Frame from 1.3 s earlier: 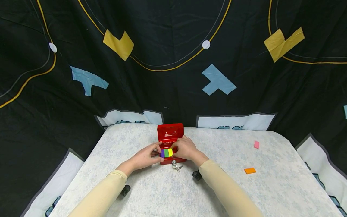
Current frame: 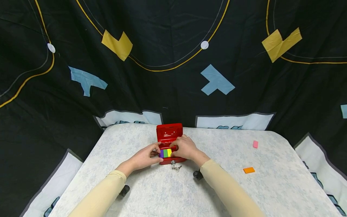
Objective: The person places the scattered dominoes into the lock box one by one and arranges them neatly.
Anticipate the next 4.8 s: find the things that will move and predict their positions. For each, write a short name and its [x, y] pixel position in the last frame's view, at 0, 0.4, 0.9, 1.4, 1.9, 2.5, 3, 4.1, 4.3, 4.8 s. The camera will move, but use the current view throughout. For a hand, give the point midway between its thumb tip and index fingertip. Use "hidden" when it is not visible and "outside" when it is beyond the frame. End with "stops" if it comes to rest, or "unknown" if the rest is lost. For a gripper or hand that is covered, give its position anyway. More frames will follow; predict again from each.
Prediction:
right hand: [167, 150] [169, 148] [176, 147] [186, 144] [204, 143] [224, 146] [243, 149] [254, 145] stops

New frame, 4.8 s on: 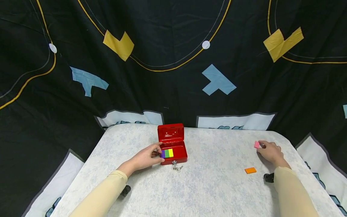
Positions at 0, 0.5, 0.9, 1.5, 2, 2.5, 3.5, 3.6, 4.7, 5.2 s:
pink domino: [257, 145] [256, 145] [256, 146] [256, 146] [256, 146] [256, 146] [242, 139] [239, 139] [215, 140] [206, 142]
right hand: [254, 146] [252, 146] [253, 146] [253, 146] [253, 146] [253, 147] [238, 140] [235, 139] [212, 140] [203, 142]

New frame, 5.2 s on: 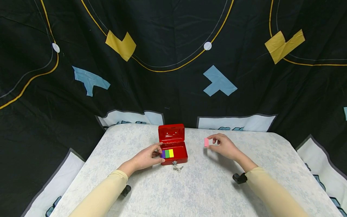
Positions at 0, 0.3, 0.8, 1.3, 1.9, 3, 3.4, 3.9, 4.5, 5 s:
pink domino: [207, 142] [201, 144] [193, 145] [188, 147] [182, 148] [177, 151] stops
right hand: [203, 143] [198, 144] [190, 145] [185, 146] [179, 147] [174, 150] stops

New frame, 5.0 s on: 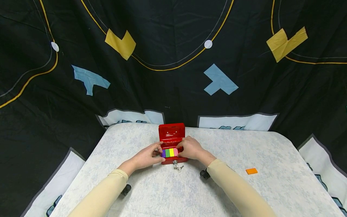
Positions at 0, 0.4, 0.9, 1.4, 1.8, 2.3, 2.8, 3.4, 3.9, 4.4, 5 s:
right hand: [173, 151] [173, 152] [173, 152] [173, 150] [176, 149] [185, 149] [196, 151] [218, 158] [233, 161] [243, 166] [247, 172]

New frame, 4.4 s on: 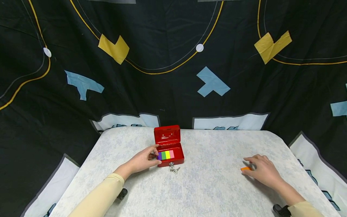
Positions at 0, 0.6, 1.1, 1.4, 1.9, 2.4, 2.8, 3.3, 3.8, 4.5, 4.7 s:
right hand: [237, 165] [242, 171] [240, 170] [239, 168] stops

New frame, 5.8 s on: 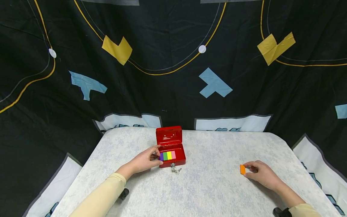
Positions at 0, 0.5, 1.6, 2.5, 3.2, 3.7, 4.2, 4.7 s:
orange domino: [243, 169] [241, 169] [229, 161] [217, 157] [210, 155] [206, 154] [200, 153] [194, 152]
right hand: [238, 169] [237, 170] [224, 160] [214, 157] [207, 155] [203, 154] [197, 153] [192, 152]

